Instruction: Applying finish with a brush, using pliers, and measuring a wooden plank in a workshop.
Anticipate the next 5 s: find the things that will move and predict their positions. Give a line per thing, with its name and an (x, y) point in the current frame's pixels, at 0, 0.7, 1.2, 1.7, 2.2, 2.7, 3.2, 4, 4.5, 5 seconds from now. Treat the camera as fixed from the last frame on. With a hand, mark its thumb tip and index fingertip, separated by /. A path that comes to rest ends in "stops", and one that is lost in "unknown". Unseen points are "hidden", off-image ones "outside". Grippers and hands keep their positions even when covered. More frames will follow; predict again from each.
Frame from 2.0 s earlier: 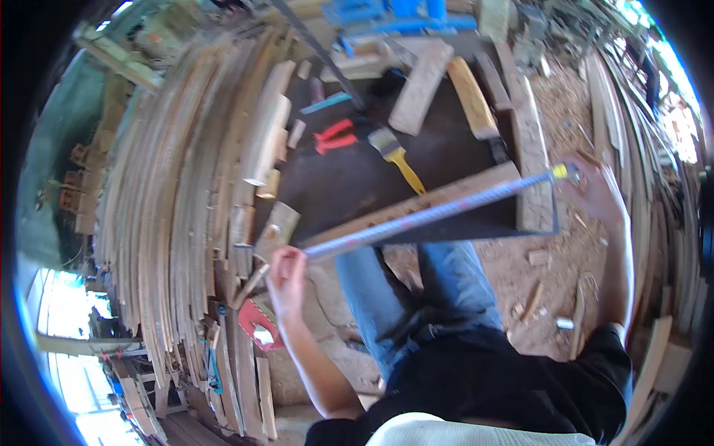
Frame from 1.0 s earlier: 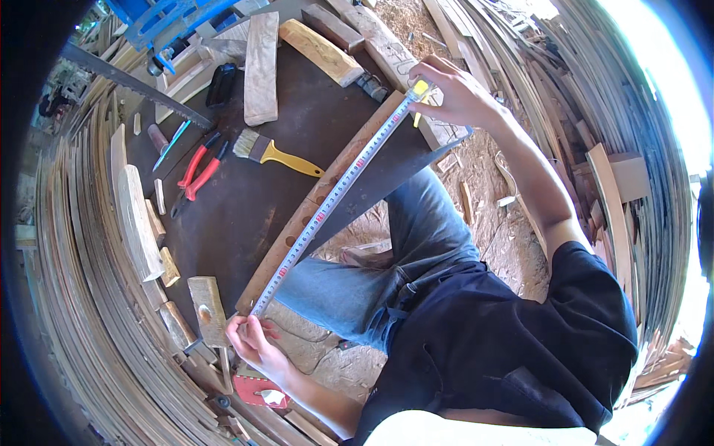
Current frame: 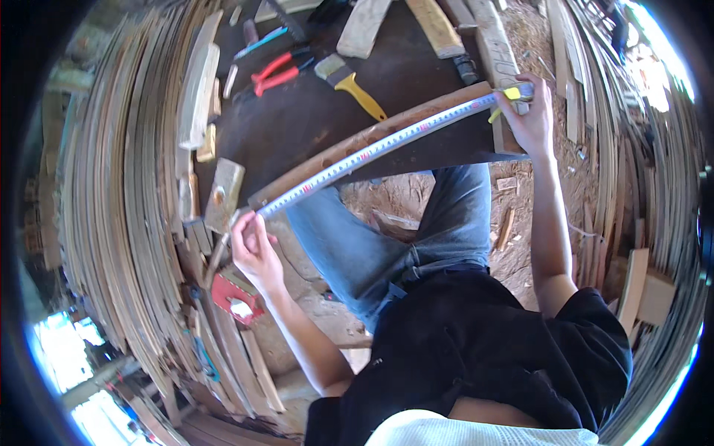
yellow and silver tape measure: (518, 93) (516, 91) (517, 92) (517, 91) (518, 91) (519, 92) (519, 92) (255, 117) (246, 176) (241, 186)
left hand: (256, 219)/(251, 214) (260, 229)/(255, 224) (268, 223)/(258, 211) (269, 219)/(260, 207) (270, 221)/(260, 209) (270, 224)/(259, 208) (267, 220)/(256, 208) (281, 238)/(268, 236) (276, 215)/(267, 217) (271, 220)/(261, 221)
right hand: (498, 95)/(521, 77) (503, 102)/(523, 84) (507, 92)/(522, 77) (504, 88)/(519, 72) (505, 90)/(521, 73) (506, 93)/(521, 74) (506, 93)/(521, 74) (267, 143)/(240, 96) (257, 197)/(213, 166) (255, 202)/(210, 181)

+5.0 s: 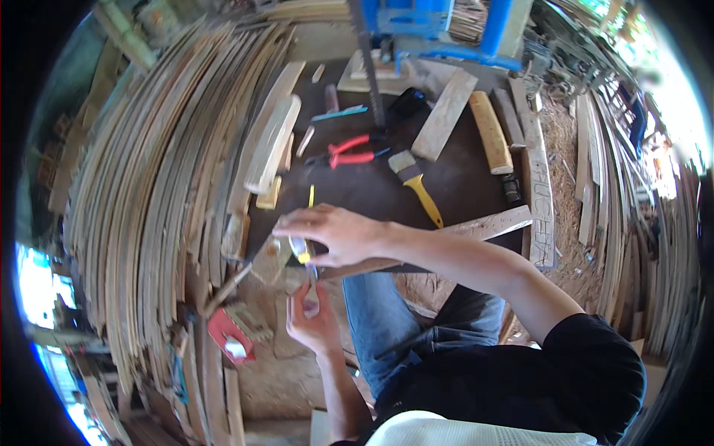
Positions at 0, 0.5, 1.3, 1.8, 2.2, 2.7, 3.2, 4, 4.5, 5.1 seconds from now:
yellow and silver tape measure: (299, 246) (494, 156) (543, 191) (541, 196) (542, 197) (543, 196) (543, 197) (546, 198) (550, 205) (547, 206)
left hand: (317, 284)/(307, 283) (289, 273)/(289, 260) (275, 285)/(274, 273) (299, 286)/(297, 275) (302, 281)/(301, 270) (311, 274)/(307, 266) (311, 272)/(308, 263) (306, 277)/(302, 266) (305, 291)/(303, 279) (302, 286)/(303, 274)
right hand: (309, 265)/(274, 232) (484, 171)/(495, 141) (529, 198)/(543, 172) (531, 196)/(546, 173) (529, 200)/(545, 178) (532, 193)/(546, 173) (533, 191)/(546, 173) (533, 192)/(548, 173) (535, 198)/(550, 177) (532, 202)/(547, 184)

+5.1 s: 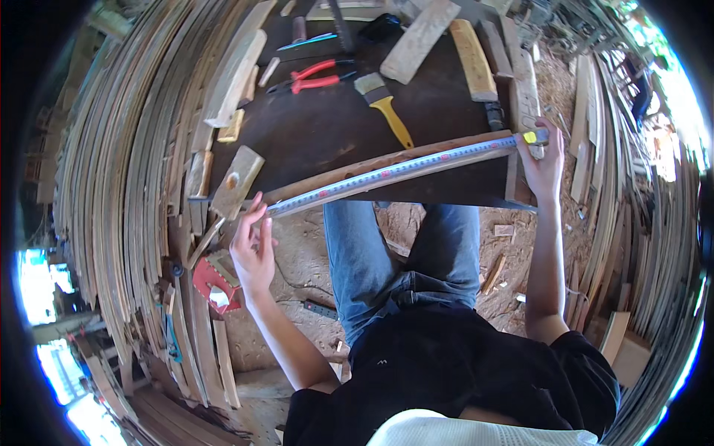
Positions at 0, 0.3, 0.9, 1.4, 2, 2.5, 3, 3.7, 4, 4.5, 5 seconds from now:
left hand: (264, 220)/(264, 207) (260, 222)/(261, 209) (261, 222)/(259, 208) (258, 220)/(258, 206) (255, 217)/(258, 207) (267, 220)/(262, 210) (270, 209)/(266, 196) (273, 210)/(267, 192) (280, 210)/(273, 191) (279, 208)/(274, 195) (277, 210)/(266, 185)

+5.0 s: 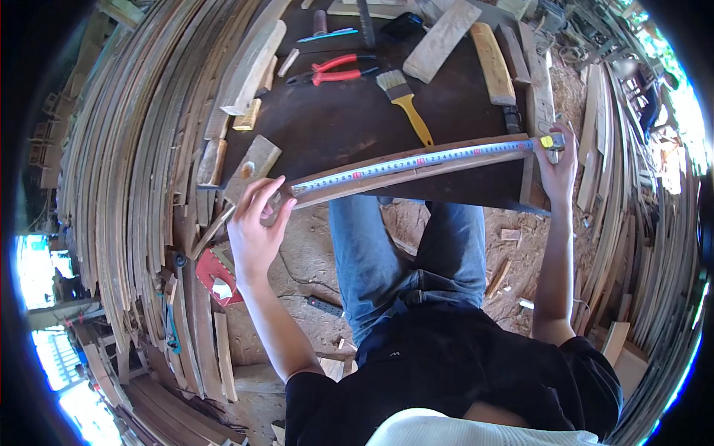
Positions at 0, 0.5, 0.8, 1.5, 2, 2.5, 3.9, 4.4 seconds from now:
left hand: (292, 201)/(282, 175) (292, 196)/(291, 179) (270, 201)/(269, 184) (276, 201)/(274, 184) (271, 195)/(268, 179) (273, 204)/(272, 188) (261, 199)/(263, 185) (363, 194)/(360, 172)

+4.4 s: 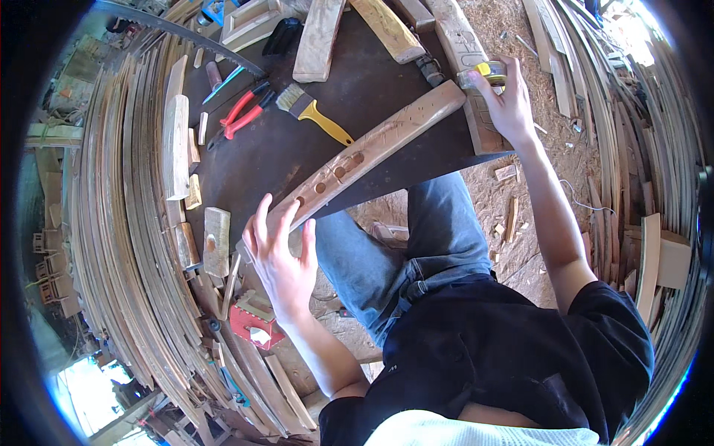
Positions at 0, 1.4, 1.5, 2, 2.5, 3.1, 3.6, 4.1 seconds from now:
yellow and silver tape measure: (488, 74) (366, 119) (288, 186) (234, 276) (233, 243) (227, 240) (223, 213) (224, 212)
left hand: (308, 222)/(295, 204) (259, 251)/(220, 246) (262, 253)/(228, 248) (248, 291)/(248, 276) (247, 261)/(249, 259) (252, 256)/(250, 259) (253, 249)/(254, 253) (250, 249)/(250, 250)
right hand: (468, 76)/(496, 57) (347, 151)/(368, 104) (285, 224)/(291, 174) (252, 294)/(232, 266) (241, 264)/(212, 245) (233, 253)/(200, 238) (230, 232)/(213, 215) (233, 238)/(201, 208)

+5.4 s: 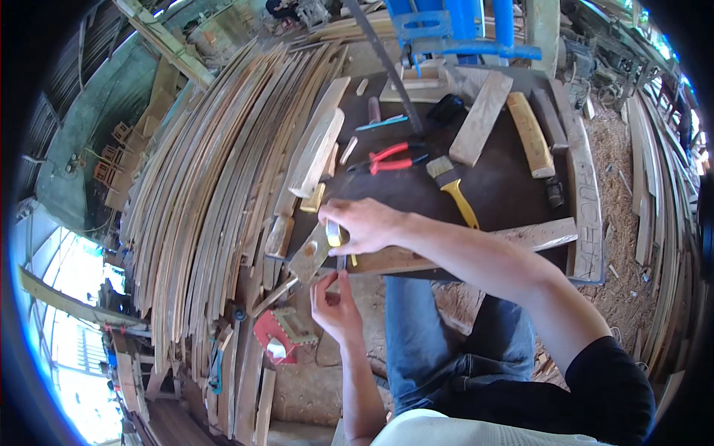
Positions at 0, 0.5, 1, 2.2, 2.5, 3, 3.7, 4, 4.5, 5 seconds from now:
yellow and silver tape measure: (334, 232) (335, 230) (338, 229) (330, 229) (329, 228) (338, 217) (343, 219) (341, 220) (421, 145) (608, 155)
left hand: (343, 273)/(335, 274) (342, 273)/(336, 277) (345, 274)/(340, 277) (334, 276)/(327, 273) (331, 272)/(329, 268) (325, 259)/(328, 260) (331, 255)/(332, 247) (342, 267)/(330, 250) (343, 267)/(329, 252) (336, 267)/(324, 249)
right hand: (334, 253)/(328, 222) (336, 253)/(327, 217) (335, 252)/(331, 221) (330, 252)/(325, 215) (326, 254)/(326, 214) (326, 241)/(341, 207) (334, 237)/(353, 210) (336, 239)/(355, 216) (410, 167)/(426, 135) (584, 152)/(592, 133)

